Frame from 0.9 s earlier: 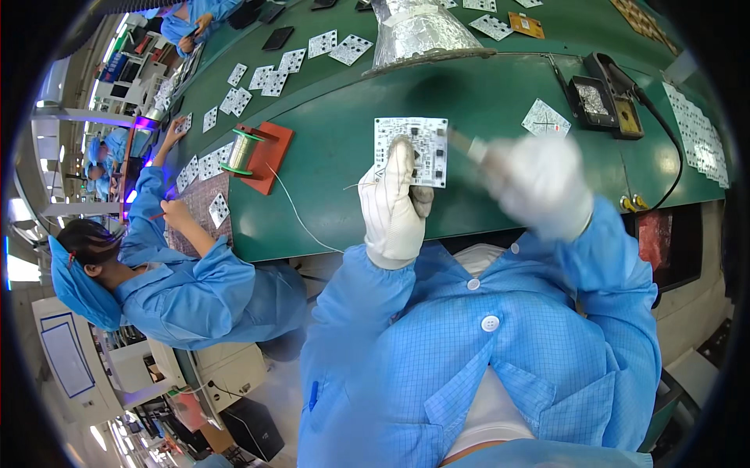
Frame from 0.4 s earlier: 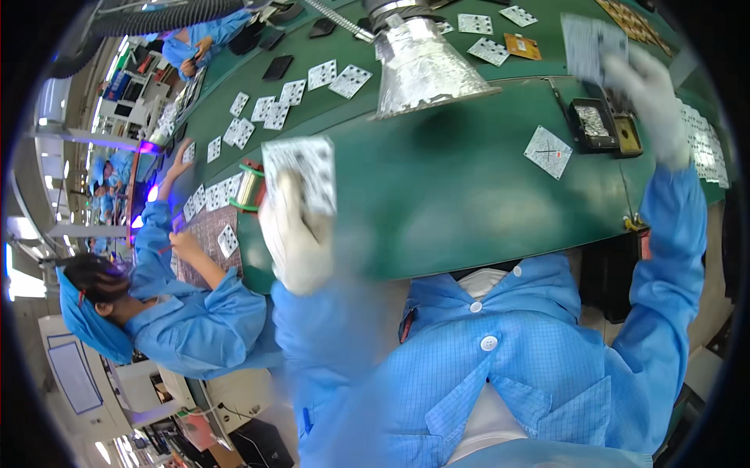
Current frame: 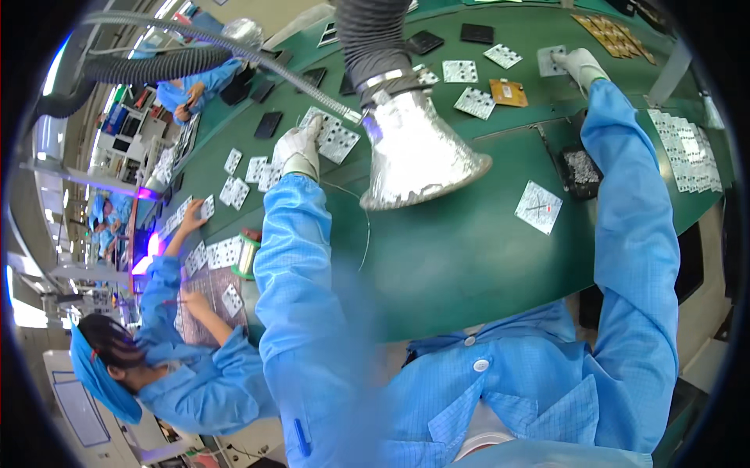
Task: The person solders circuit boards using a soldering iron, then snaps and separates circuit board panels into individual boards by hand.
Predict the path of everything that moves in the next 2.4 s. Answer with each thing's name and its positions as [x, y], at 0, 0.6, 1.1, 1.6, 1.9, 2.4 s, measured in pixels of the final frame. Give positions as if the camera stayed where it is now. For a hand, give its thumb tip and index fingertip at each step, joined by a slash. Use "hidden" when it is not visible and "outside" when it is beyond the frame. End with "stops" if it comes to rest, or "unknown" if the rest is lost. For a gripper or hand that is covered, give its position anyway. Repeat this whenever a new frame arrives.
small white circuit board: [316, 124] hidden hidden [355, 135] hidden hidden
long white circuit board panel: [676, 150] [676, 150] [680, 145] [599, 291] [473, 285] [455, 260]
left hand: [320, 125]/[309, 129] [315, 90]/[323, 99] [398, 276]/[402, 271] [445, 298]/[462, 285] [423, 300]/[424, 283] [405, 316]/[396, 291]

